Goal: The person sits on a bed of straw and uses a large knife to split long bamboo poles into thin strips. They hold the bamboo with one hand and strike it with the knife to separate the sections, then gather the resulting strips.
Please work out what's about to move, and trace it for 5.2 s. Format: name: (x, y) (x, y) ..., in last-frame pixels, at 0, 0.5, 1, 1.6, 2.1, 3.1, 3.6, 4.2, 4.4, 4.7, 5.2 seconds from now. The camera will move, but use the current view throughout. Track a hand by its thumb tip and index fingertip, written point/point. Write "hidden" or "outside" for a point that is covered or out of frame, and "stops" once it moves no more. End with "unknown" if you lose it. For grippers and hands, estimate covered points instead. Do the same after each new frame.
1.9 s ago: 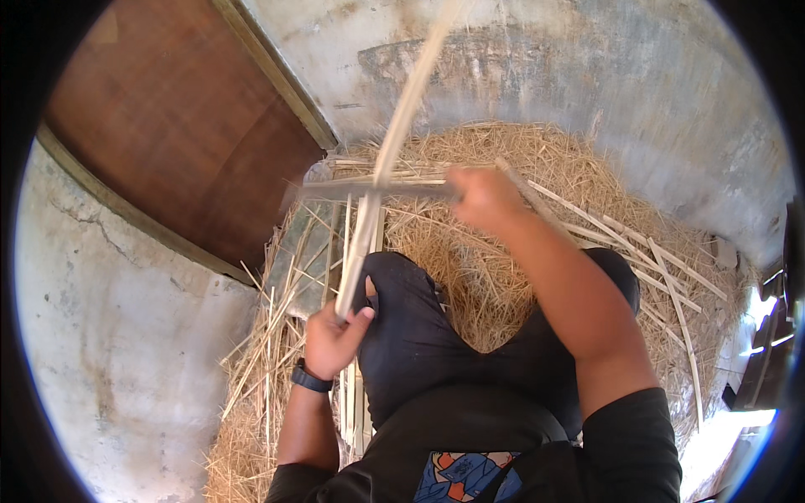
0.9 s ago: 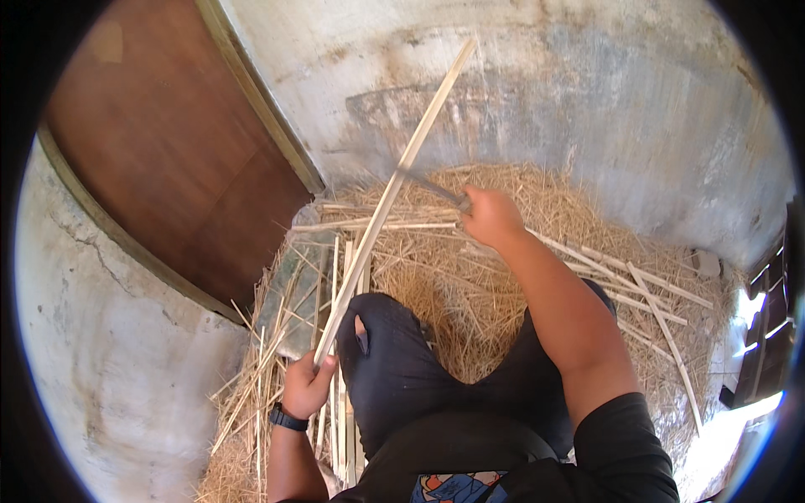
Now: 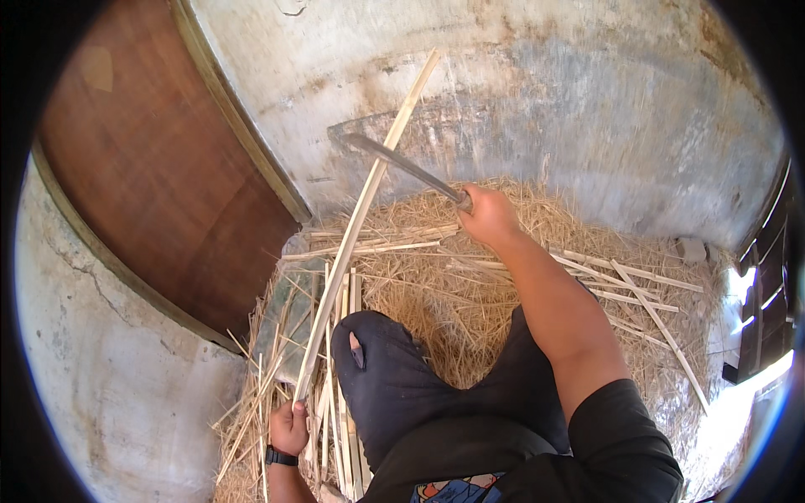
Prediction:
large machete knife: (409, 167) (377, 216) (385, 212) (352, 309) (366, 302) (447, 176) (462, 157) (403, 191) (373, 248) (361, 269) (376, 251)
long narrow bamboo strip: (358, 216) (371, 216) (365, 222) (375, 226) (385, 224) (342, 236) (350, 249) (344, 202) (365, 198) (387, 204) (384, 211)
left hand: (301, 402)/(305, 417) (323, 391)/(317, 394) (330, 371)/(316, 374) (332, 378)/(318, 380) (318, 385)/(306, 386) (241, 389)/(226, 388) (246, 404)/(230, 405) (320, 367)/(310, 372) (335, 343)/(321, 350) (350, 331)/(337, 337) (331, 350)/(318, 351)
right hand: (460, 215)/(460, 210) (444, 238)/(440, 225) (434, 246)/(430, 237) (420, 270)/(414, 263) (432, 256)/(424, 247) (470, 210)/(472, 201) (478, 205)/(480, 196) (447, 231)/(447, 222) (447, 244)/(445, 233) (433, 251)/(430, 239) (445, 234)/(443, 222)

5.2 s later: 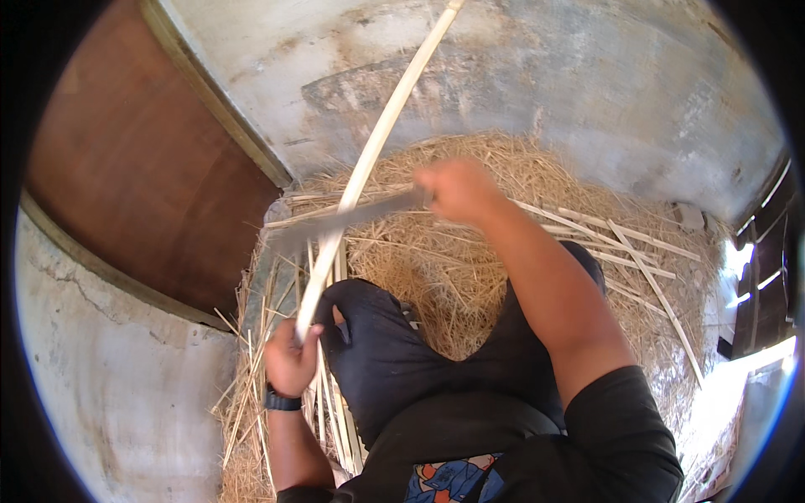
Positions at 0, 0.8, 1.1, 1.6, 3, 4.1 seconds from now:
large machete knife: (356, 215) (353, 208) (385, 180) (430, 76) (323, 250) (395, 182)
long narrow bamboo strip: (362, 170) (376, 248) (380, 218) (385, 138) (359, 148) (400, 248)
left hand: (314, 328)/(301, 330) (239, 301)/(221, 296) (223, 261)/(207, 231) (433, 263)/(411, 224) (307, 309)/(292, 322) (334, 395)/(325, 406)
right hand: (431, 192)/(429, 179) (413, 243)/(411, 218) (412, 221)/(418, 205) (415, 168)/(425, 160) (404, 236)/(406, 219) (447, 206)/(443, 200)

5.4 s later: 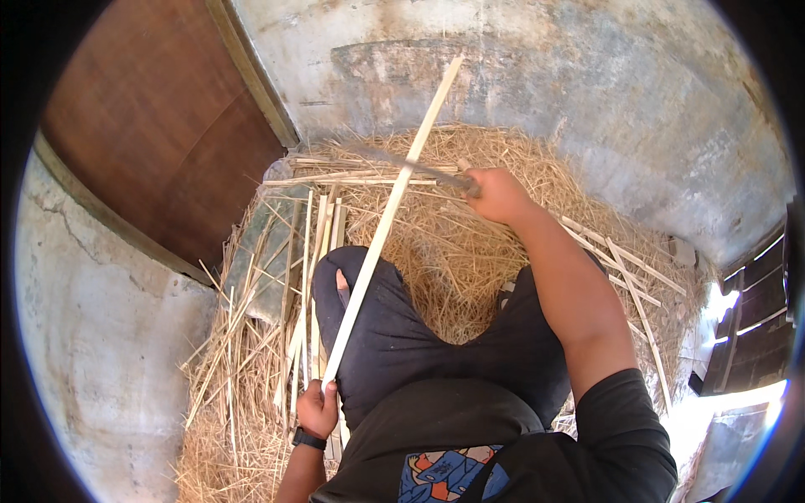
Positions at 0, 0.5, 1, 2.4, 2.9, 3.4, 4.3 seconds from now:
large machete knife: (415, 167) (396, 198) (378, 231) (497, 105) (543, 94) (553, 128) (555, 122)
long narrow bamboo strip: (387, 220) (368, 218) (381, 221) (349, 226) (293, 278) (309, 288) (317, 275)
left hand: (335, 383)/(329, 392) (329, 383)/(331, 393) (320, 381)/(313, 394) (299, 389)/(296, 400) (297, 384)/(298, 397) (321, 384)/(299, 381) (316, 369)/(297, 370)
right hand: (471, 200)/(468, 188) (462, 211)/(457, 205) (453, 217)/(448, 208) (517, 165)/(527, 151) (529, 142)/(539, 145) (529, 162)/(536, 166) (543, 156)/(553, 160)

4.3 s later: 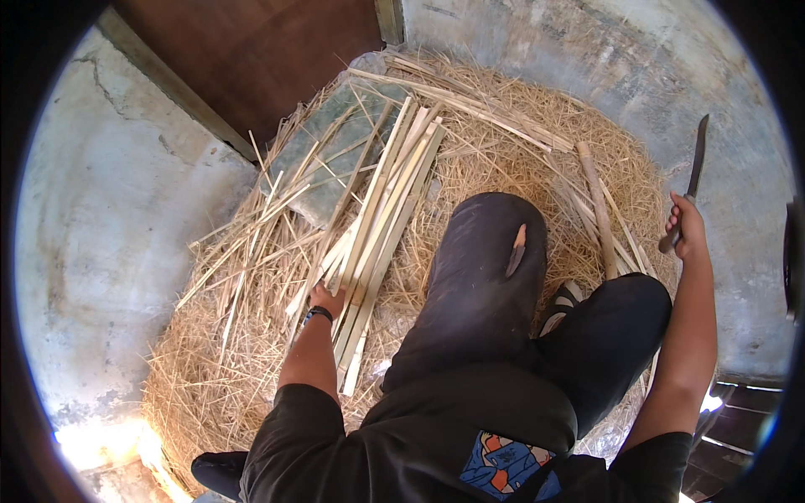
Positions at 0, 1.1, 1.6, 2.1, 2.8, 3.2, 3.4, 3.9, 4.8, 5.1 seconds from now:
large machete knife: (696, 174) (649, 208) (645, 205) (627, 189) (612, 175) (598, 187) (615, 190) (630, 220) (612, 244) (609, 254)
left hand: (345, 289)/(322, 283) (336, 287)/(325, 281) (341, 289)/(322, 281) (339, 282)/(313, 272) (344, 289)/(315, 280) (340, 298)/(307, 286) (341, 300)/(312, 292) (305, 306)/(309, 304) (286, 340)/(282, 318) (292, 349)/(291, 333)
right hand: (671, 195)/(677, 204) (651, 252)/(658, 254) (647, 252)/(655, 253) (634, 238)/(643, 238) (624, 227)/(634, 226) (611, 234)/(618, 233) (619, 237)/(625, 238) (633, 253)/(640, 252) (617, 279)/(622, 271) (618, 287)/(622, 281)

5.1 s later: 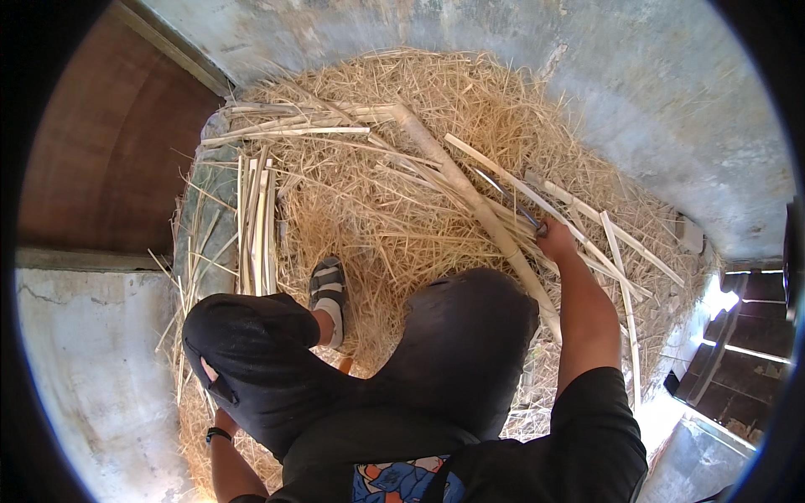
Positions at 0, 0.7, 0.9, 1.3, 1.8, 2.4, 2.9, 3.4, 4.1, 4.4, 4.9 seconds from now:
large machete knife: (511, 201) (525, 216) (521, 225) (533, 223) (565, 198) (624, 181) (669, 130) outside (233, 97) (267, 157) (286, 126)
wide bamboo strip with notched end: (503, 214) (527, 230) (520, 251) (528, 254) (558, 246) (635, 242) (687, 208) (255, 83) (152, 196) (187, 229) (182, 232)
thick round bamboo pole: (485, 214) (466, 243) (457, 244) stops
left hand: (245, 412)/(241, 399) (252, 391)/(258, 395) (255, 394)/(262, 399) (251, 388)/(255, 389) (233, 349)/(236, 346) (191, 305)/(197, 293) (182, 270)/(188, 244) unknown
right hand: (538, 236)/(542, 225) (555, 257)/(559, 235) (541, 273)/(547, 254) (546, 274)/(555, 258) (570, 261)/(581, 244) (647, 255)/(659, 241) (686, 224)/(702, 222) (370, 162)/(422, 113) (274, 199)/(314, 169) (293, 246)/(318, 230) (273, 227)/(288, 215)

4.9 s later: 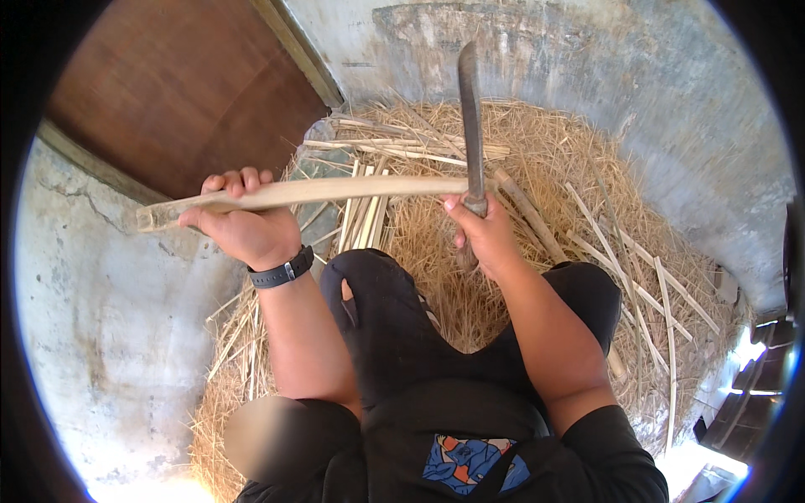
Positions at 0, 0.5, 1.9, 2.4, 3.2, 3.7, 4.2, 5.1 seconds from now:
large machete knife: (473, 132) (510, 130) (475, 124) (383, 197) (469, 140) (477, 125) (451, 139) (458, 137)
wide bamboo strip with notched end: (346, 187) (354, 208) (440, 198) (405, 176) (399, 187) (394, 209) (393, 204) (382, 200)
left hand: (173, 229)/(216, 180) (235, 241)/(273, 218) (354, 275)/(338, 258) (346, 274)/(326, 284) (346, 276)/(327, 286) (337, 294)/(317, 302) (335, 305)/(308, 317) (309, 303)/(293, 318)
right hand: (448, 201)/(452, 200) (478, 179)/(473, 179) (456, 213)/(453, 197) (458, 204)/(463, 193) (487, 187)/(490, 176) (500, 181)/(502, 172) (494, 191)/(497, 180) (501, 189)/(500, 177)

